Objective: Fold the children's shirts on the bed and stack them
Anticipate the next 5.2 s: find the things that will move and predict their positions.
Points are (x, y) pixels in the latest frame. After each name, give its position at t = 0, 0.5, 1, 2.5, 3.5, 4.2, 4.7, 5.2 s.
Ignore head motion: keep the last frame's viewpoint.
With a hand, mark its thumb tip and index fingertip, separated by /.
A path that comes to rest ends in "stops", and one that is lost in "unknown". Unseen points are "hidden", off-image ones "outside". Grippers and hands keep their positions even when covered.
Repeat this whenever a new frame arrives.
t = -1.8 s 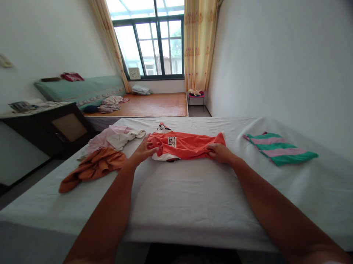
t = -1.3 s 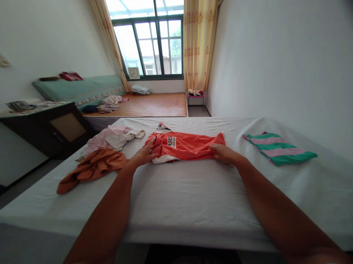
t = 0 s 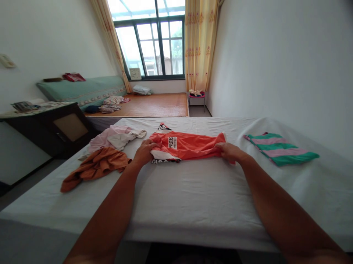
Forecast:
coral red printed T-shirt: (188, 146) (188, 144) (188, 146) (188, 150) (184, 149) (184, 148) (188, 147) (190, 126)
left hand: (156, 150)/(160, 147) (157, 148)/(157, 147) (151, 145)/(151, 141) (150, 151)/(150, 142) (148, 149)/(140, 154) (152, 154)/(150, 148) (138, 139)/(138, 128) (151, 112)/(149, 109)
right hand: (222, 154)/(215, 152) (223, 136)/(221, 137) (218, 156)/(218, 153) (225, 151)/(222, 144) (224, 161)/(215, 156) (225, 147)/(218, 145) (237, 139)/(231, 140) (229, 112)/(229, 112)

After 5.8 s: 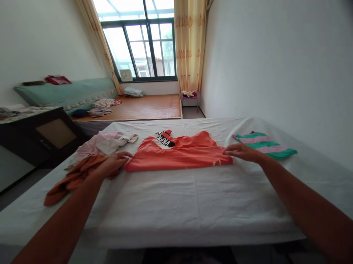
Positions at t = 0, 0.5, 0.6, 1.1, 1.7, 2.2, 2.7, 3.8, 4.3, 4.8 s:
left hand: (133, 159)/(134, 156) (150, 148)/(148, 149) (151, 147)/(148, 150) (138, 172)/(135, 176) (146, 170)/(147, 165) (161, 178)/(170, 174) (141, 165)/(142, 159) (156, 169)/(156, 160) (146, 146)/(146, 145) (151, 136)/(149, 138)
right hand: (225, 152)/(223, 154) (218, 146)/(219, 142) (220, 147)/(220, 144) (220, 153)/(218, 151) (216, 153)/(218, 154) (216, 155)/(217, 155) (217, 151)/(217, 147) (202, 159)/(198, 152) (208, 155)/(206, 149) unknown

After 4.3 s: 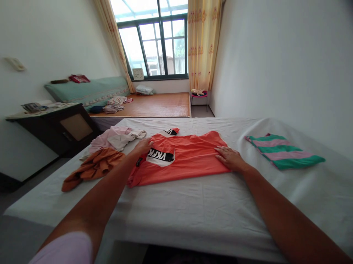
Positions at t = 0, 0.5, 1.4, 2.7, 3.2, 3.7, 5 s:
left hand: (153, 142)/(154, 142) (158, 133)/(156, 135) (157, 132)/(156, 134) (143, 149)/(145, 145) (136, 151)/(140, 148) (151, 182)/(158, 176) (167, 171)/(171, 161)

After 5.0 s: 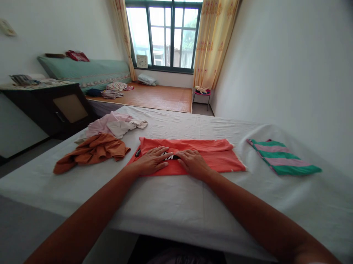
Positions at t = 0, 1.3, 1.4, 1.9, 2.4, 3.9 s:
coral red printed T-shirt: (189, 155) (172, 162) (175, 160) (166, 161) (157, 162) (151, 159)
left hand: (167, 165)/(173, 154) (152, 146)/(157, 149) (151, 146)/(156, 148) (150, 146)/(155, 149) (139, 136)/(146, 138) (152, 148)/(151, 142)

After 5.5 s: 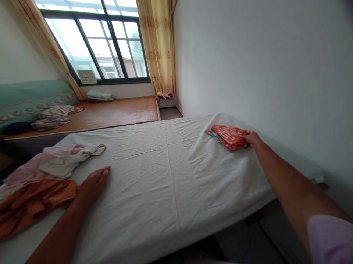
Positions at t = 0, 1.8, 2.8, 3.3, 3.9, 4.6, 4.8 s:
orange cartoon T-shirt: (34, 203) (152, 157) (152, 166) (147, 167) (153, 161) (153, 158) (155, 157)
left hand: (108, 172)/(111, 170) (126, 147)/(129, 145) (137, 170)/(139, 163) (102, 158)/(99, 159) (101, 154)/(103, 157) (120, 158)/(120, 156) (130, 169)/(132, 161)

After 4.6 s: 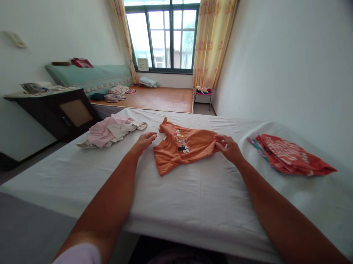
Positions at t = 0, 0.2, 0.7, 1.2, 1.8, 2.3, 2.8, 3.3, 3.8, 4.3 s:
orange cartoon T-shirt: (185, 146) (185, 146) (179, 143) (181, 142) (181, 146) (182, 149) (183, 150) (178, 152) (179, 151) (184, 149)
left hand: (159, 137)/(158, 135) (164, 149)/(166, 142) (150, 141)/(152, 136) (163, 170)/(174, 161) (155, 163)/(159, 164) (158, 144)/(159, 143) (153, 148)/(159, 144) (155, 147)/(160, 146) (154, 147)/(158, 144) (163, 146)/(167, 144)
right hand: (216, 145)/(215, 137) (211, 156)/(205, 147) (218, 150)/(212, 149) (216, 156)/(211, 150) (220, 154)/(219, 154) (225, 163)/(221, 160) (213, 145)/(215, 137) (195, 145)/(197, 149) (203, 135)/(201, 134) (201, 149)/(197, 144)

